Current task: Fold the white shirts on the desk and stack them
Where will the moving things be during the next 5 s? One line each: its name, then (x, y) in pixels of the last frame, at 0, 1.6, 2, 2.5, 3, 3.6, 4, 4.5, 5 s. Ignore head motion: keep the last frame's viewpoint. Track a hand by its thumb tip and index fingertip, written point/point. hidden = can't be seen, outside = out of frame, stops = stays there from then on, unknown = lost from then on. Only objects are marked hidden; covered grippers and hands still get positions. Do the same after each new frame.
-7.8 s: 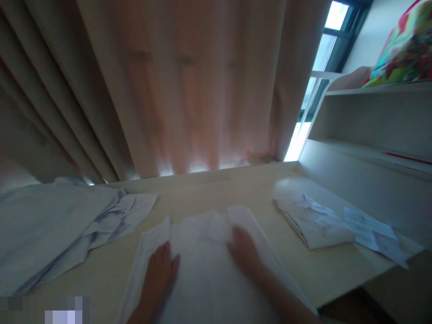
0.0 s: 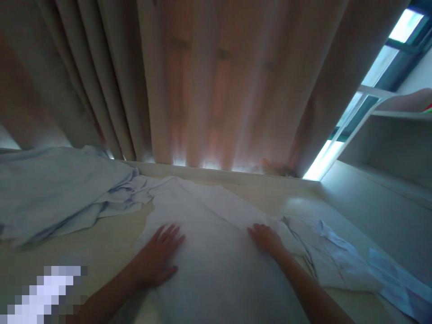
white shirt: (216, 257) (205, 288) (197, 298) outside outside (192, 252) (192, 260) (195, 259) (181, 280)
right hand: (252, 229)/(255, 230) (291, 300)/(290, 279) outside outside outside (227, 232)/(230, 221) (226, 233)/(230, 222) (207, 211)/(212, 203) (224, 250)/(228, 233)

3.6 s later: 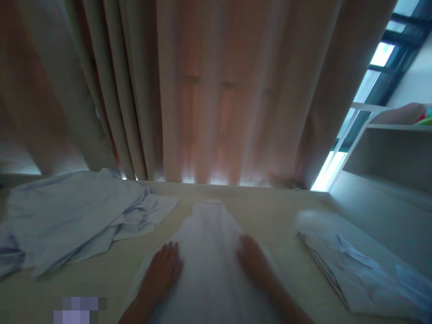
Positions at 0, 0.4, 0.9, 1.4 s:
white shirt: (208, 274) (209, 284) (211, 282) (202, 307)
left hand: (180, 262)/(178, 247) (178, 266)/(173, 251) (200, 236)/(196, 223) (146, 283)/(142, 266)
right hand: (242, 251)/(244, 238) (241, 252)/(244, 239) (220, 228)/(224, 219) (243, 271)/(243, 251)

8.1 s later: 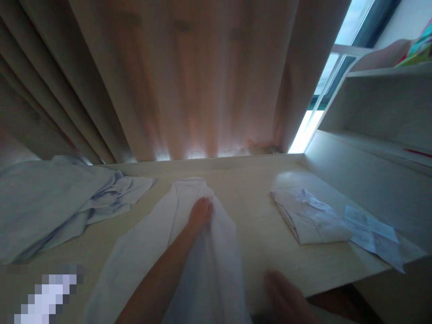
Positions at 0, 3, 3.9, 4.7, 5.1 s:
white shirt: (186, 268) (180, 287) (184, 261) (181, 256) (179, 276)
left hand: (213, 205)/(213, 203) (203, 221)/(201, 222) (184, 206)/(180, 196) (187, 231)/(184, 217) (181, 254)/(179, 236)

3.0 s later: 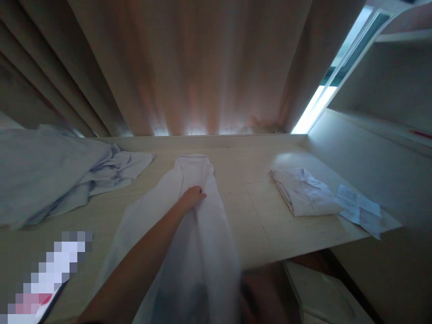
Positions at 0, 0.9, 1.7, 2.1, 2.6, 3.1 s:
white shirt: (186, 248) (188, 227) (185, 223) (185, 239) (181, 246) (172, 251)
left hand: (205, 194)/(203, 196) (186, 181)/(181, 171) (190, 203)/(187, 191) (186, 222)/(183, 207) (182, 260)/(185, 239) (214, 263)/(211, 241)

